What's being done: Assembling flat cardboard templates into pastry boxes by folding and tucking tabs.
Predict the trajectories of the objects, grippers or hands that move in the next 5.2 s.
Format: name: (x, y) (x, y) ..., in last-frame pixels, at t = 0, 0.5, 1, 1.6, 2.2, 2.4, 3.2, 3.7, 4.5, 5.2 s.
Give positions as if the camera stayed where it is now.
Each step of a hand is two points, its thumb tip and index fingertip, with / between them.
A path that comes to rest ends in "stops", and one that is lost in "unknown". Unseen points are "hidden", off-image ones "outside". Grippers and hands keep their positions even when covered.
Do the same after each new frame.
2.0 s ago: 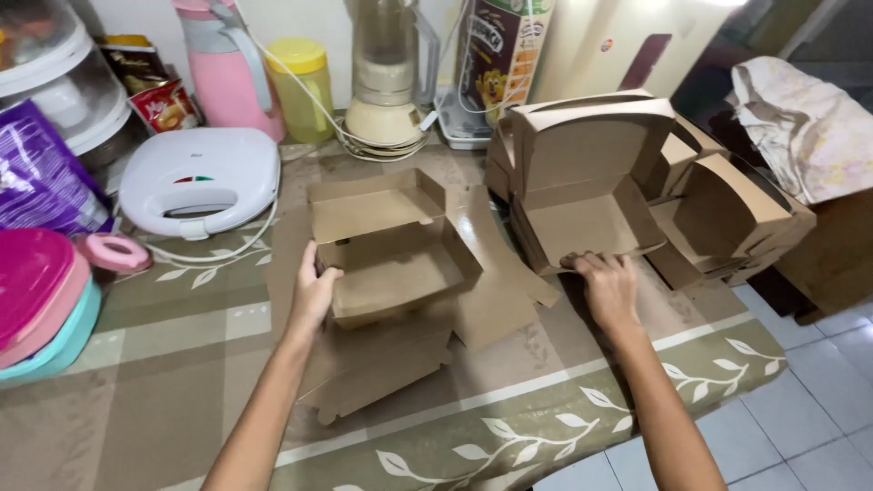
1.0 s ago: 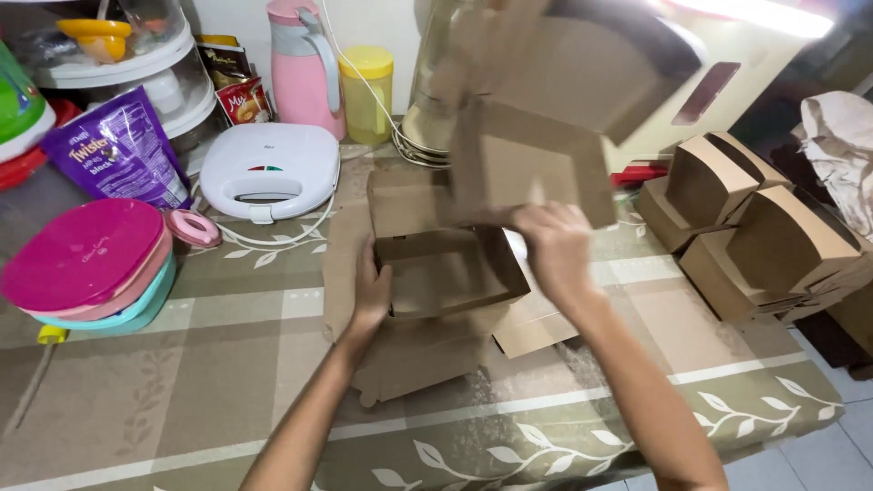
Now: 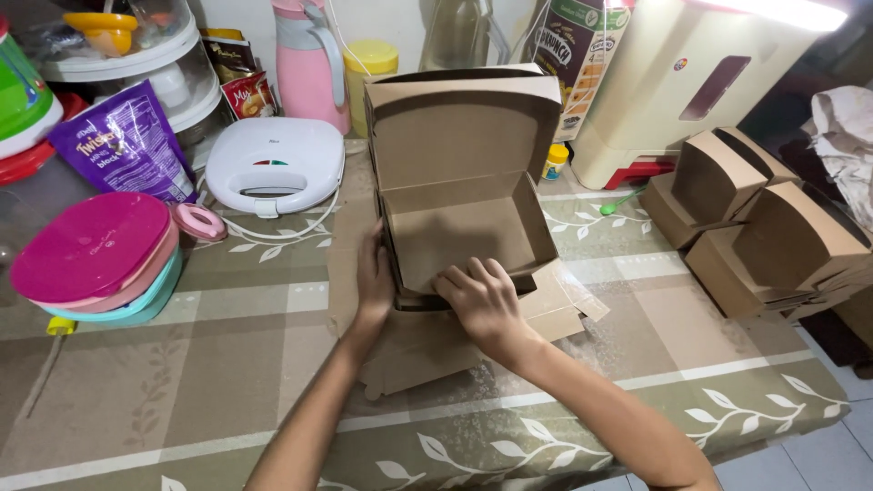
nested stack of cardboard pastry boxes: (460, 184) (460, 200) (417, 186) (407, 181) (411, 180) (408, 179) (424, 182) (418, 182) (458, 174) (466, 173)
left hand: (381, 243)/(382, 214) (374, 235)/(374, 225) (383, 200)/(373, 189) (369, 208)/(361, 187) (489, 255)/(474, 227) (479, 265)/(479, 241) (504, 259)/(478, 249) (472, 299)/(469, 273) (456, 339)/(457, 319) (409, 237)/(409, 228)
right hand: (430, 299)/(445, 293) (464, 306)/(459, 305) (507, 225)/(499, 206) (495, 211)/(501, 190) (483, 223)/(491, 199) (485, 223)/(492, 199) (502, 211)/(504, 202) (485, 226)/(489, 216) (525, 188)/(533, 165) (435, 246)/(436, 226)

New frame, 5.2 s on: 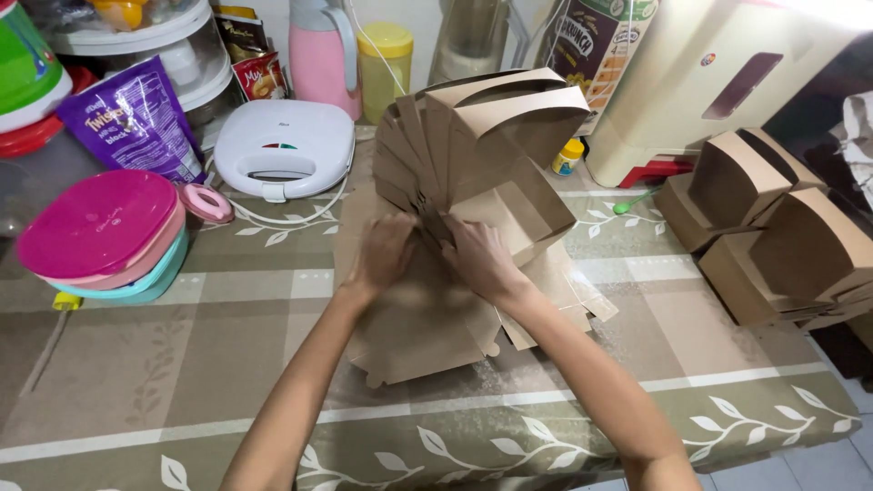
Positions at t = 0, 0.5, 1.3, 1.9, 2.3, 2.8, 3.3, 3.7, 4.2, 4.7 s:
nested stack of cardboard pastry boxes: (477, 170) (481, 165) (486, 165) (490, 160) (489, 160) (486, 155) (484, 161) (469, 178) (475, 186) (489, 184)
left hand: (416, 233)/(416, 224) (442, 242)/(435, 235) (387, 210)/(376, 187) (397, 214)/(387, 203) (391, 198)/(390, 187) (391, 191)/(379, 167) (464, 201)/(423, 207) (416, 206)/(412, 206) (430, 202)/(434, 211) (446, 198)/(422, 200)
right hand: (442, 244)/(444, 224) (462, 249)/(462, 235) (466, 247)/(466, 235) (472, 245)/(472, 230) (473, 244)/(473, 237) (448, 230)/(456, 213) (565, 201)/(555, 199) (548, 208)/(546, 197) (540, 208)/(526, 215) (549, 208)/(530, 213)

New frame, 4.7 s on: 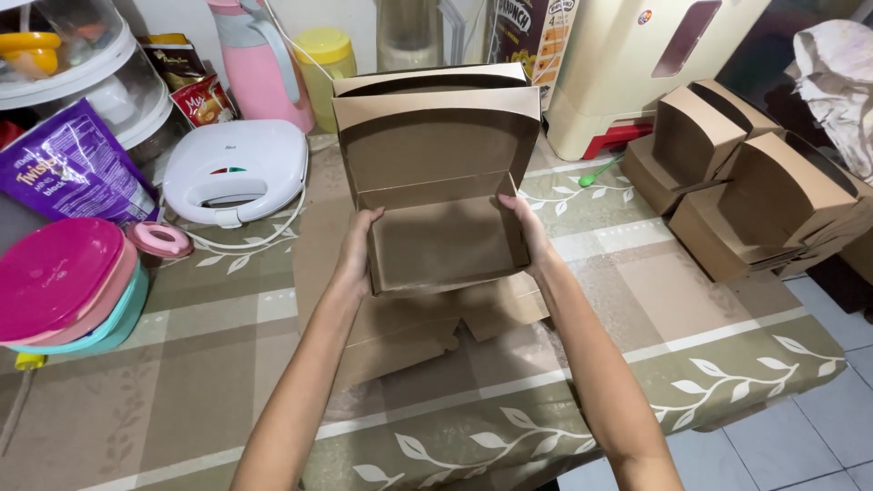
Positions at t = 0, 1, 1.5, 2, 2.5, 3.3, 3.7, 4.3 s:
nested stack of cardboard pastry boxes: (436, 181) (471, 178) (464, 193) (468, 195) (471, 193) (474, 189) (478, 181) (483, 174)
left hand: (388, 203)/(372, 207) (396, 229)/(400, 209) (407, 243)/(404, 236) (406, 248)/(404, 238) (414, 245)/(406, 236) (419, 249)/(417, 243) (411, 230)/(421, 220) (425, 225)/(409, 219)
right hand: (502, 196)/(487, 202) (399, 236)/(437, 245) (402, 264)/(432, 268) (411, 258)/(431, 263) (416, 257)/(433, 261) (419, 259)/(434, 262) (416, 239)/(425, 237) (555, 207)/(547, 208)

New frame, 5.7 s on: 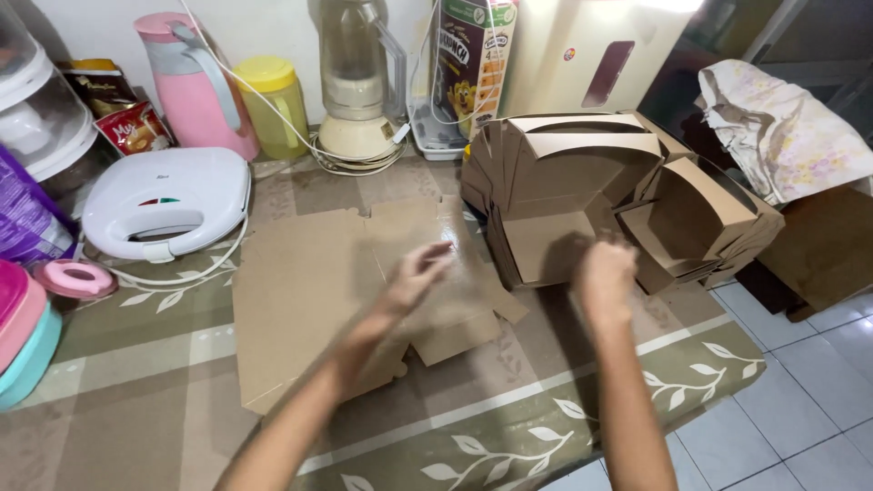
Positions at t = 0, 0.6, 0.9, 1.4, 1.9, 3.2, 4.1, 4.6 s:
flat cardboard box template: (368, 293) (332, 309) (294, 320) (215, 262) (237, 277) (222, 279) (249, 278) (254, 289)
pile of flat cardboard templates: (368, 300) (338, 316) (316, 321) (296, 348) stops
left hand: (452, 260)/(451, 240) (266, 291)/(230, 280) (255, 287)/(223, 269) (230, 287)/(185, 284) (260, 284)/(221, 285) (344, 301)/(350, 304) (344, 328)/(339, 331) (303, 336)/(301, 337)
right hand: (594, 255)/(596, 257) (371, 300)/(379, 267) (369, 299)/(377, 267) (353, 326)/(345, 284) (422, 315)/(406, 304) (392, 293)/(401, 297) (375, 317)/(374, 258) (420, 304)/(417, 252)

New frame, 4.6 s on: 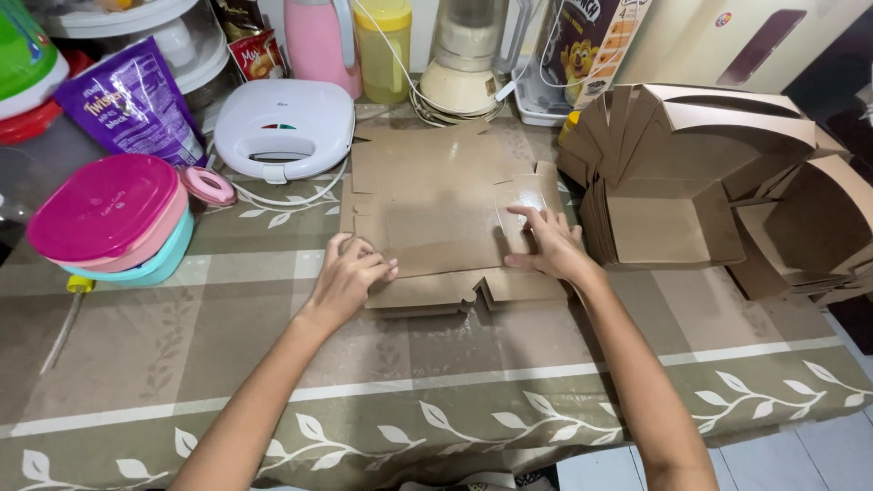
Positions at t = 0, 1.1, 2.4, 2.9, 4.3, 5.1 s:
flat cardboard box template: (434, 202) (453, 199) (445, 203) (442, 207) (410, 191) (447, 181)
left hand: (393, 272)/(390, 273) (391, 213)/(370, 199) (403, 243)/(410, 249) (353, 250)/(370, 250) (351, 207)/(334, 208) (433, 285)/(431, 254)
right hand: (505, 263)/(510, 211) (530, 211)/(543, 185) (484, 240)/(513, 180) (503, 242)/(526, 207) (528, 235)/(509, 207) (483, 255)/(482, 256)

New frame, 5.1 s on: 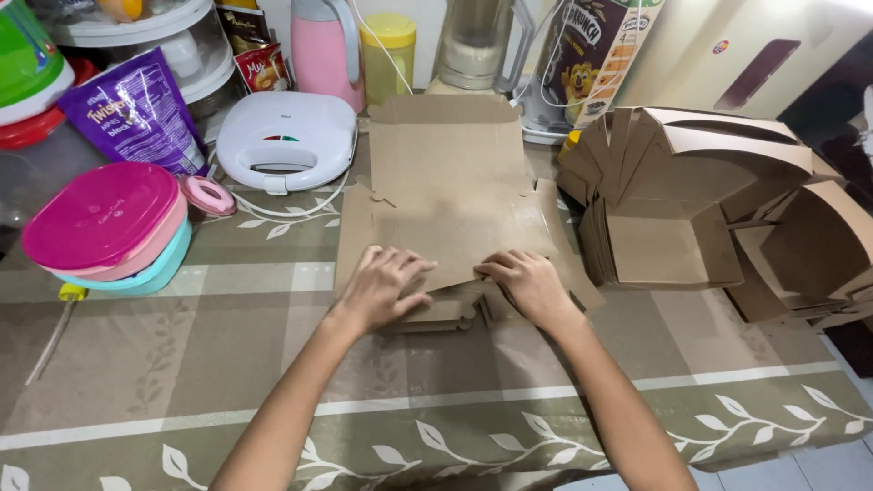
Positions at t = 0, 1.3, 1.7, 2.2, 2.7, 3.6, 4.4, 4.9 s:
left hand: (433, 301)/(431, 269) (443, 290)/(450, 284) (404, 286)/(414, 288) (381, 288)/(401, 290) (406, 332)/(380, 251) (398, 201)/(390, 204) (409, 221)/(412, 191) (423, 254)/(420, 253)
right hand: (484, 272)/(483, 273) (479, 281)/(487, 227) (483, 281)/(491, 230) (529, 273)/(533, 225) (553, 276)/(565, 274) (543, 194)/(545, 189) (490, 226)/(506, 179) (473, 254)/(499, 193)

